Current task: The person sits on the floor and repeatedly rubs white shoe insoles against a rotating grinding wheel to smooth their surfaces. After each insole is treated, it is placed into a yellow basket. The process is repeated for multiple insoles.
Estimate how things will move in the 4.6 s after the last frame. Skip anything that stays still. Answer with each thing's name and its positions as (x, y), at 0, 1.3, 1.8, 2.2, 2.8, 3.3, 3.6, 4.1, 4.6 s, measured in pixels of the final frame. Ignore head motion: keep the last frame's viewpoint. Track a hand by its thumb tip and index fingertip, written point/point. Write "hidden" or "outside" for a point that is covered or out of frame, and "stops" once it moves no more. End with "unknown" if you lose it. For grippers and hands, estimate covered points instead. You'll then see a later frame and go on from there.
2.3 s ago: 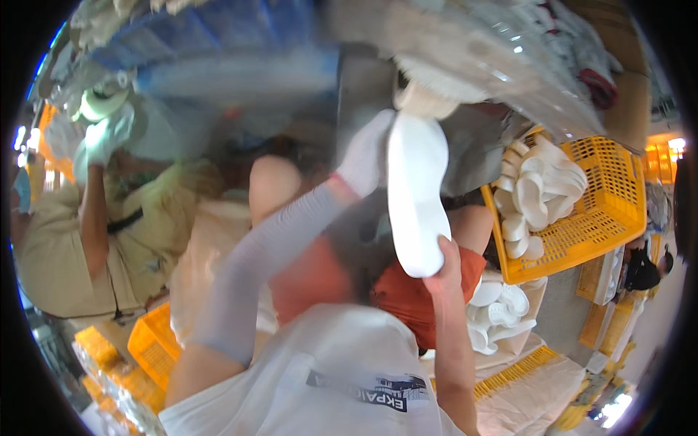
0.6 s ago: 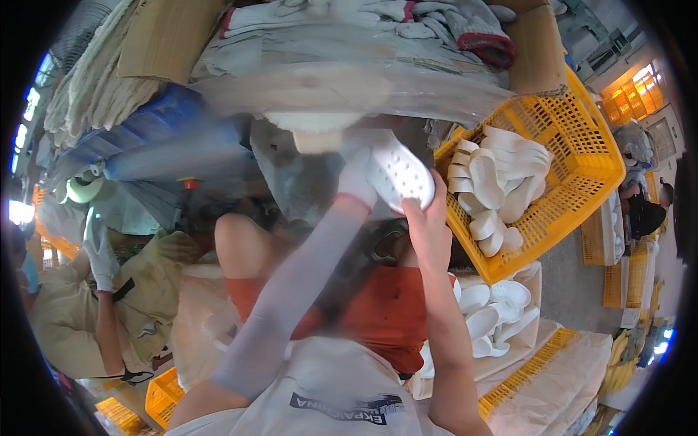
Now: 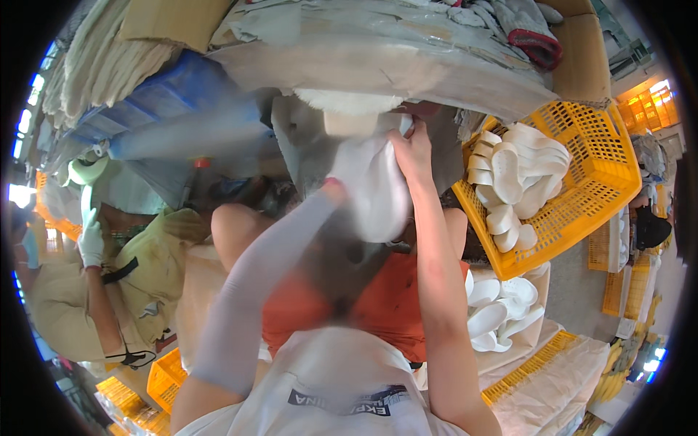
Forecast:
white shoe insole: (382, 187) (380, 142) (358, 162) (368, 164) (362, 177) (367, 154) (375, 175) (361, 185) (375, 186)
left hand: (381, 142)/(381, 144) (357, 135)/(349, 137) (360, 154)/(355, 151) (362, 143)/(368, 144) (338, 134)/(353, 143) (339, 127)/(363, 137) (353, 130)/(373, 134) (351, 132)/(361, 144) (364, 128)/(380, 135)
right hand: (399, 136)/(411, 122) (414, 146)/(408, 135) (400, 133)/(402, 133) (372, 147)/(395, 136) (347, 203)/(363, 195) (355, 187)/(374, 180) (344, 163)/(360, 148) (349, 211)/(363, 202) (350, 160)/(367, 156)

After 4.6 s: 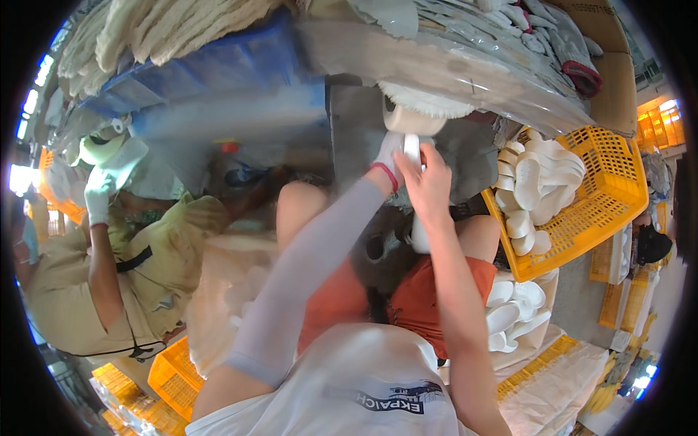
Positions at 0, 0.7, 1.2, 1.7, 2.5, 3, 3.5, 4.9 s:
white shoe insole: (416, 185) (400, 167) (517, 282) hidden hidden hidden hidden hidden
white shoe insole: hidden hidden (523, 227) (504, 227) (449, 187) (433, 136) (458, 165) (436, 188)
white shoe insole: hidden hidden (538, 240) (521, 175) (516, 227) stops
left hand: (406, 128)/(419, 135) (362, 125)/(368, 119) (515, 273)/(512, 270) (509, 214)/(513, 213) (447, 188)/(444, 175) (416, 130)/(411, 126) (440, 139)/(437, 137) (425, 174)/(428, 175)
right hand: (399, 159)/(413, 156) (415, 174)/(414, 163) (522, 233)/(531, 234) (511, 262)/(527, 242) (491, 217)/(504, 199) (454, 149)/(464, 137) (464, 186)/(484, 159) (427, 228)/(452, 197)

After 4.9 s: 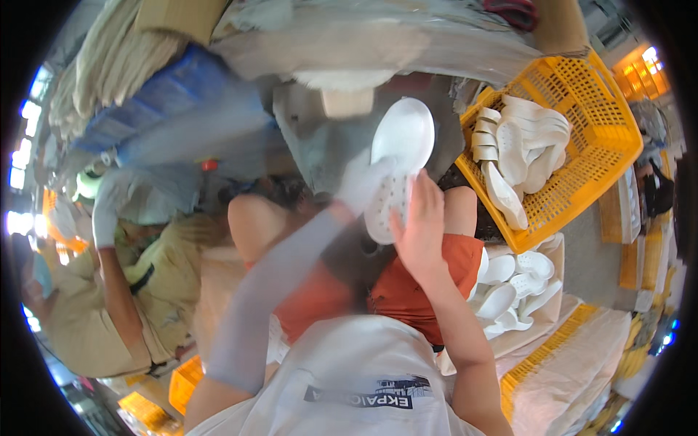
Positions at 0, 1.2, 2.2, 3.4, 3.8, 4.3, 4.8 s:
white shoe insole: (398, 166) (407, 134) (369, 173) (369, 148) (357, 131) (376, 177) (369, 163)
left hand: (388, 155)/(393, 156) (384, 127)/(395, 126) (348, 128)/(379, 139) (361, 127)/(355, 126) (363, 133)/(368, 132) (357, 133)/(358, 131) (325, 119)/(338, 113)
right hand: (393, 207)/(409, 170) (401, 147)/(415, 145) (352, 196)/(368, 183) (359, 166)/(373, 155) (351, 138)/(362, 136) (361, 189)/(371, 168) (376, 160)/(376, 151)

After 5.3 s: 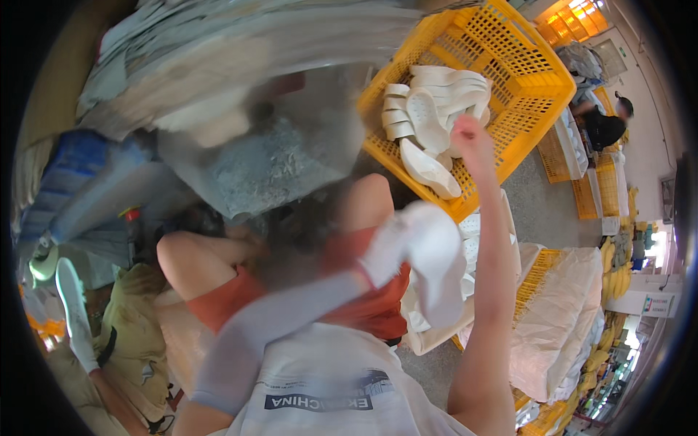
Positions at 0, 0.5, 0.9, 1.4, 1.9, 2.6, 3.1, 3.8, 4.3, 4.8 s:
white shoe insole: (429, 169) (377, 164) (276, 164) (310, 122) (293, 173) (270, 135) (278, 160) (265, 143) (282, 174) (311, 169)
left hand: (422, 228)/(425, 211) (372, 167)/(372, 160) (250, 161)/(254, 145) (289, 115)/(297, 102) (269, 132)/(271, 132) (242, 144)/(232, 149) (264, 141)/(268, 141) (235, 132)/(243, 138) (255, 152)/(269, 147) (260, 131)/(277, 131)
right hand: (448, 143)/(453, 129) (389, 206)/(396, 182) (274, 181)/(270, 164) (310, 132)/(338, 106) (277, 121)/(289, 105) (296, 127)/(289, 120) (271, 137)/(288, 115) (220, 177)/(238, 165) (241, 213)/(254, 197) (250, 186)/(255, 158)

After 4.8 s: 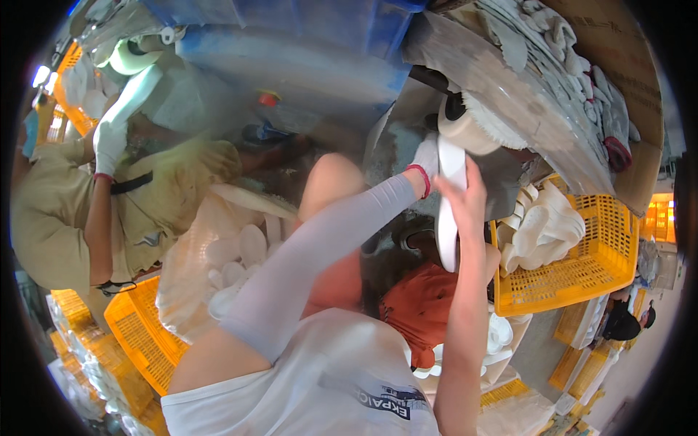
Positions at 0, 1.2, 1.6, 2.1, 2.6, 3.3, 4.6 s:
white shoe insole: (450, 202) (439, 212) (435, 198) (494, 310) hidden hidden hidden
white shoe insole: (529, 234) (529, 234) (529, 234) (531, 221) (487, 234) (447, 163) (466, 161)
left hand: (439, 142)/(450, 153) (424, 136)/(440, 141) (413, 131)/(435, 135) (499, 287)/(498, 289) (489, 227)/(490, 216) (445, 160)/(434, 149) (444, 142)/(441, 137)
right hand: (433, 186)/(449, 169) (437, 219)/(450, 196) (437, 233)/(451, 209) (533, 222)/(544, 219) (496, 273)/(523, 258) (482, 157)/(486, 155) (500, 186)/(498, 174)

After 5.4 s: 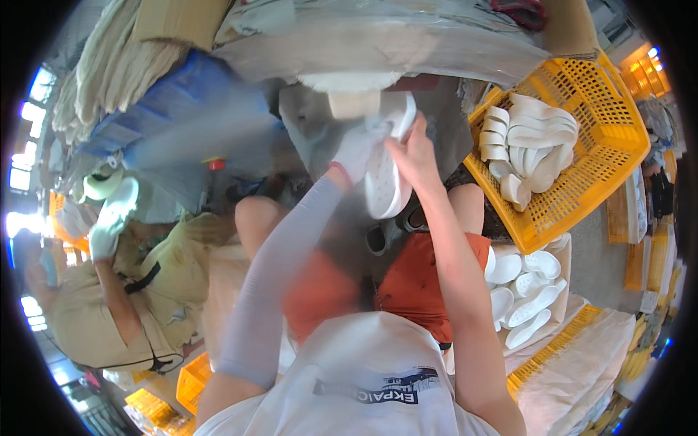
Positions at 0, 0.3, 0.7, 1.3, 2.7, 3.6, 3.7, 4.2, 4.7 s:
white shoe insole: (388, 158) (406, 171) (445, 164) (416, 178) (430, 128) (372, 155) (365, 165) (369, 134) (426, 130)
left hand: (385, 132)/(388, 129) (403, 154)/(408, 146) (440, 129)/(419, 123) (432, 171)/(401, 143) (426, 144)/(431, 125) (360, 127)/(389, 132) (362, 130)/(387, 133) (355, 124)/(371, 124) (414, 118)/(431, 112)
right hand: (394, 131)/(404, 119) (415, 184)/(434, 158) (461, 168)/(451, 165) (427, 189)/(417, 186) (442, 138)/(439, 120) (364, 180)/(381, 169) (367, 198)/(375, 180) (362, 146)/(375, 140) (436, 172)/(433, 154)

